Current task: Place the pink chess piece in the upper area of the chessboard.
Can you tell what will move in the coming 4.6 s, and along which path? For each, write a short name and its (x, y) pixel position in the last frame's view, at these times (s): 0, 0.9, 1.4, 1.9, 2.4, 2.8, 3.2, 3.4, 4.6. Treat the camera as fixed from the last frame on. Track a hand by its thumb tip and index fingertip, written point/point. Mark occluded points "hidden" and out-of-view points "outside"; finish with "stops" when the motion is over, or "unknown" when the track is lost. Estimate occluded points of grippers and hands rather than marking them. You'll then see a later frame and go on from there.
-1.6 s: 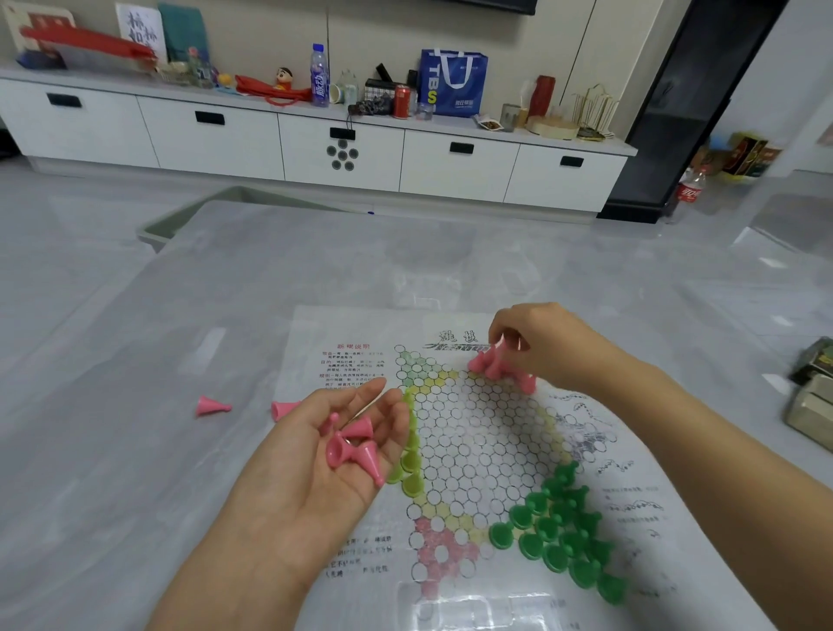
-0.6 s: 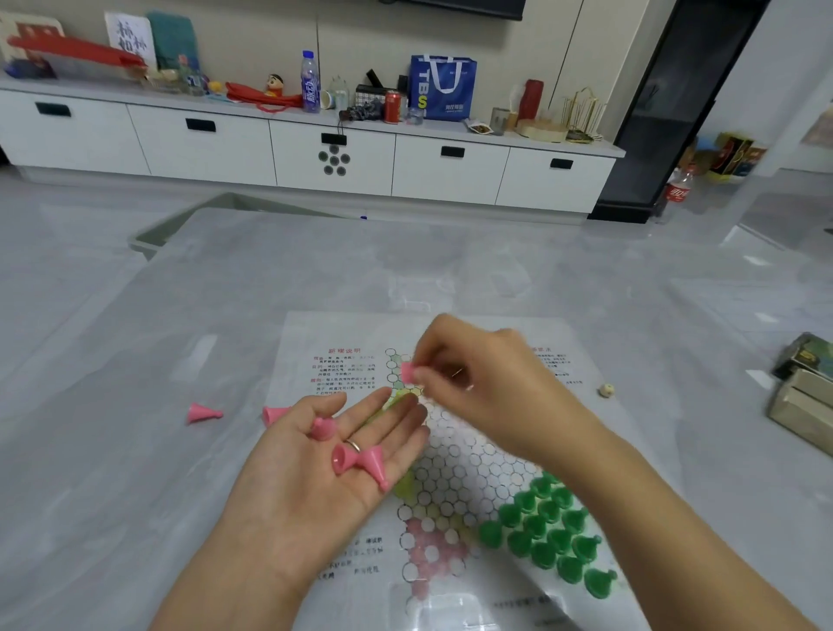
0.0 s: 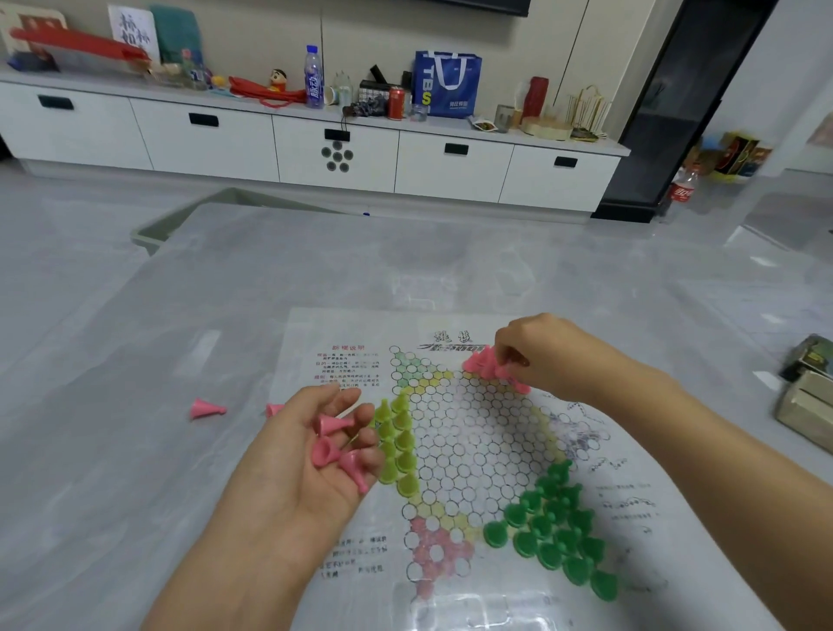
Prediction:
pink cone chess piece: (353, 468) (355, 458) (362, 454) (387, 421) (539, 395) (529, 395) stops
pink cone chess piece: (324, 451) (325, 447) (332, 448) (341, 434) (349, 432) (348, 431) (346, 430) (353, 430) (499, 334)
pink cone chess piece: (335, 424) (337, 425) (342, 423) (355, 423) (359, 422) (360, 422) (357, 422) (364, 422) (376, 428)
left hand: (351, 383)/(365, 392) (347, 389)/(374, 376) (341, 389)/(374, 384) (358, 392)/(395, 373) (373, 397)/(389, 387) (364, 403)/(389, 384) (358, 401)/(385, 378) (355, 389)/(397, 375) (381, 407)/(413, 380)
right hand: (507, 360)/(502, 364) (509, 352)/(496, 352) (361, 447)/(338, 431) (386, 421)/(367, 414) (536, 394)/(538, 394) (526, 392)/(529, 389) (526, 395)/(529, 392) (547, 373)/(553, 391) (503, 331)/(493, 334)

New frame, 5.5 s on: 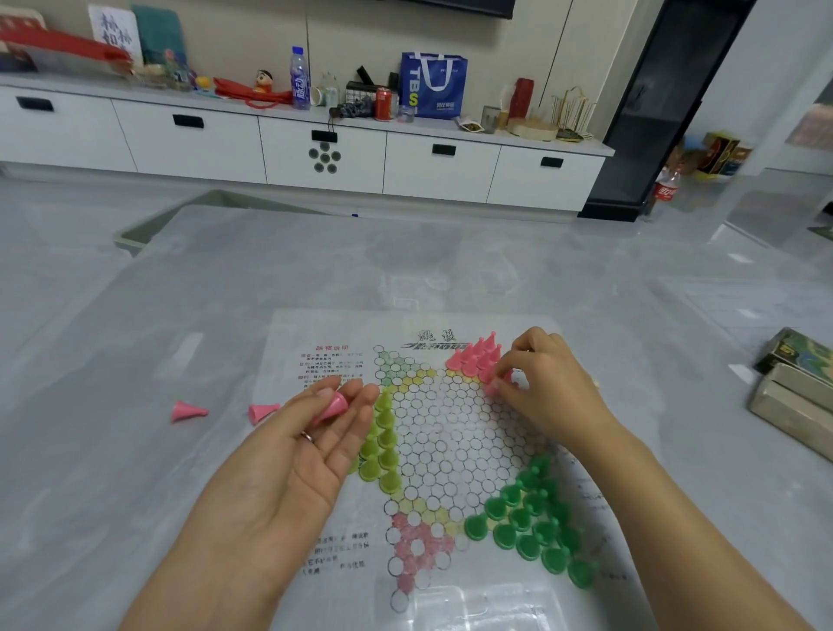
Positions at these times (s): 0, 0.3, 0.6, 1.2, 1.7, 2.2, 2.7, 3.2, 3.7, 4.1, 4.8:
pink cone chess piece: (333, 407) (324, 409) (223, 415) (48, 445) (78, 461) (251, 458) (260, 448) (268, 438) (277, 428) (270, 426) (258, 422)
pink cone chess piece: (262, 412) (262, 412) (259, 412) (255, 412) (247, 434) (237, 464) (245, 458) (254, 451) (262, 444) (258, 443) (250, 440)
pink cone chess piece: (187, 411) (187, 411) (187, 411) (187, 411) (170, 412) (289, 413) (355, 423) (384, 422) (484, 366) (476, 381) (477, 379)
left hand: (348, 393)/(350, 377) (339, 390)/(347, 373) (228, 404)/(246, 366) (63, 424)/(50, 392) (77, 436)/(91, 409) (259, 413)/(278, 419) (366, 404)/(375, 449) (374, 416)/(398, 428) (272, 429)/(293, 384) unknown
right hand: (488, 373)/(490, 371) (491, 372)/(488, 370) (478, 335)/(473, 337) (251, 403)/(237, 387) (164, 412)/(154, 409) (285, 414)/(271, 390) (360, 419)/(347, 404) (390, 409)/(377, 405) (482, 346)/(477, 344) (468, 367)/(469, 364) (483, 349)/(479, 353)

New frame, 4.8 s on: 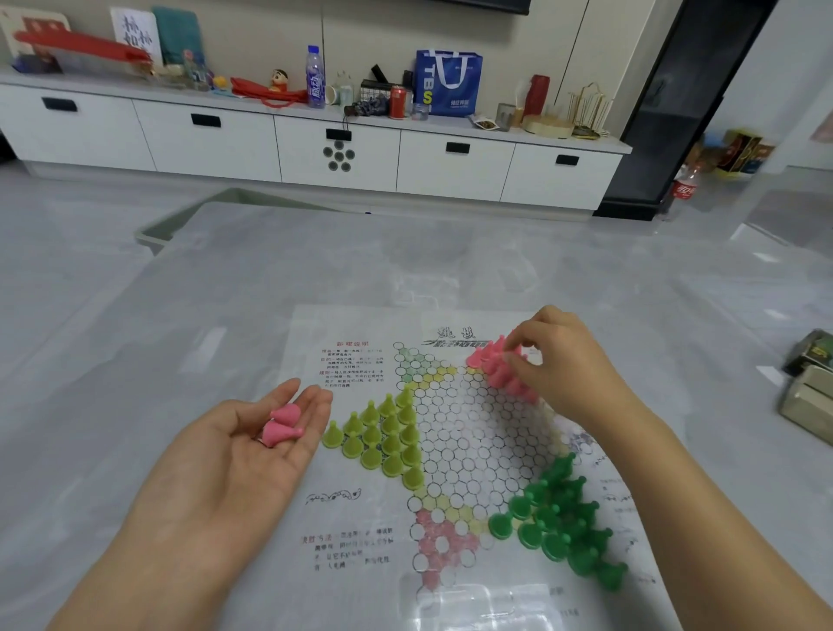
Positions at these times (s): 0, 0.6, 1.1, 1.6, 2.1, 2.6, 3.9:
pink cone chess piece: (286, 415) (357, 400) (452, 326) (476, 367) (480, 372) hidden hidden
pink cone chess piece: (279, 433) (337, 456) (340, 428) (315, 394) (315, 390) (366, 399) (464, 366)
left hand: (293, 433)/(309, 372) (376, 405)/(379, 424) (347, 411)/(373, 374) (315, 380)/(329, 375) (315, 372)/(333, 373) (366, 388)/(396, 396) (230, 362)/(261, 344)
right hand: (505, 347)/(500, 351) (362, 397)/(345, 389) (443, 322)/(446, 320) (469, 358)/(472, 353) (479, 348)/(476, 345) (366, 397)/(358, 392) (460, 357)/(463, 353)

